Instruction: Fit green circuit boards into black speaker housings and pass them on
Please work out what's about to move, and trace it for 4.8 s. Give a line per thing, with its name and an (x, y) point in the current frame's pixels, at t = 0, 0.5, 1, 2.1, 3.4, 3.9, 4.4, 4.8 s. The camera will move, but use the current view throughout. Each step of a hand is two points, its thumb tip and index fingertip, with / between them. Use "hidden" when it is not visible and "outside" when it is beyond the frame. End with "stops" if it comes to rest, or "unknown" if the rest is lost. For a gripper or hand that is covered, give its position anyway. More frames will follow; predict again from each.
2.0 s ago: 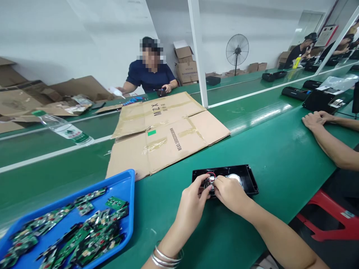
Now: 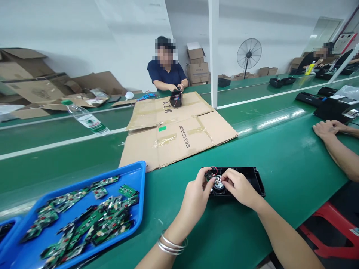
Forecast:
black speaker housing: (233, 182) (233, 182) (233, 182) (247, 175) (280, 157) (280, 157) hidden hidden
green circuit board: (211, 176) (217, 180) (218, 179) (234, 177) (234, 177) hidden hidden hidden
black speaker housing: hidden (191, 123) (191, 123) (191, 123) (203, 154) (211, 184) stops
left hand: (214, 179)/(213, 171) (217, 182)/(219, 175) (217, 179)/(219, 174) (194, 160)/(195, 162) (202, 166)/(202, 165) (142, 199)/(146, 187) (115, 215)/(111, 215) (121, 208)/(134, 195)
right hand: (223, 180)/(222, 184) (222, 184)/(220, 187) (222, 181)/(218, 178) (246, 186)/(238, 164) (252, 175)/(247, 173) unknown

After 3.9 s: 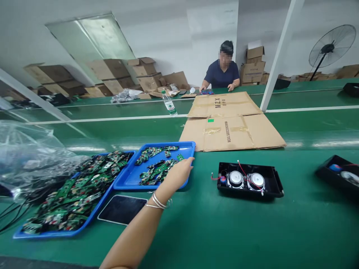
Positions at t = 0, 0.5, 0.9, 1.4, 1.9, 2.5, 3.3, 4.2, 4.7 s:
green circuit board: hidden (173, 167) (185, 166) (202, 164) (210, 164) (221, 160) (225, 160) (239, 190) (238, 174)
left hand: (191, 167)/(194, 160) (174, 170)/(172, 169) (188, 165)/(194, 160) (208, 158)/(209, 160) (212, 167)/(215, 157) (215, 160)/(220, 161) (221, 168)/(228, 160) (246, 193)/(242, 180) (239, 175)/(237, 168)

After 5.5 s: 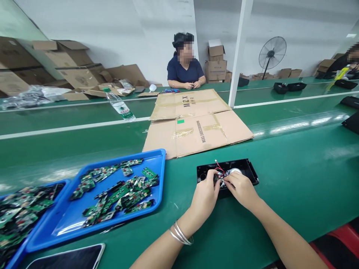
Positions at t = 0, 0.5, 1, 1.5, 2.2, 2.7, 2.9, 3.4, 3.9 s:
green circuit board: (219, 178) (220, 179) (219, 179) (214, 178) (217, 179) (219, 179) (220, 180) (219, 180) (209, 178)
left hand: (218, 180)/(218, 175) (219, 183)/(225, 178) (218, 182)/(224, 178) (215, 181)/(214, 176) (218, 180)/(216, 177) (218, 182)/(221, 179) (219, 184)/(221, 183) (219, 183)/(220, 181) (219, 178)/(210, 186)
right hand: (225, 180)/(224, 183) (225, 181)/(221, 177) (224, 181)/(222, 180) (228, 174)/(227, 173) (226, 178)/(223, 179) (225, 179)/(225, 183) (225, 180)/(223, 175) (224, 180)/(222, 174) (226, 187)/(227, 165)

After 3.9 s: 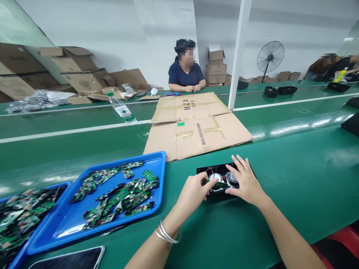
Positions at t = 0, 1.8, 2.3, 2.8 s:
black speaker housing: (227, 179) (288, 165) stops
right hand: (226, 188)/(227, 167) (227, 173)/(224, 169) (229, 172)/(225, 171) (212, 192)/(211, 176)

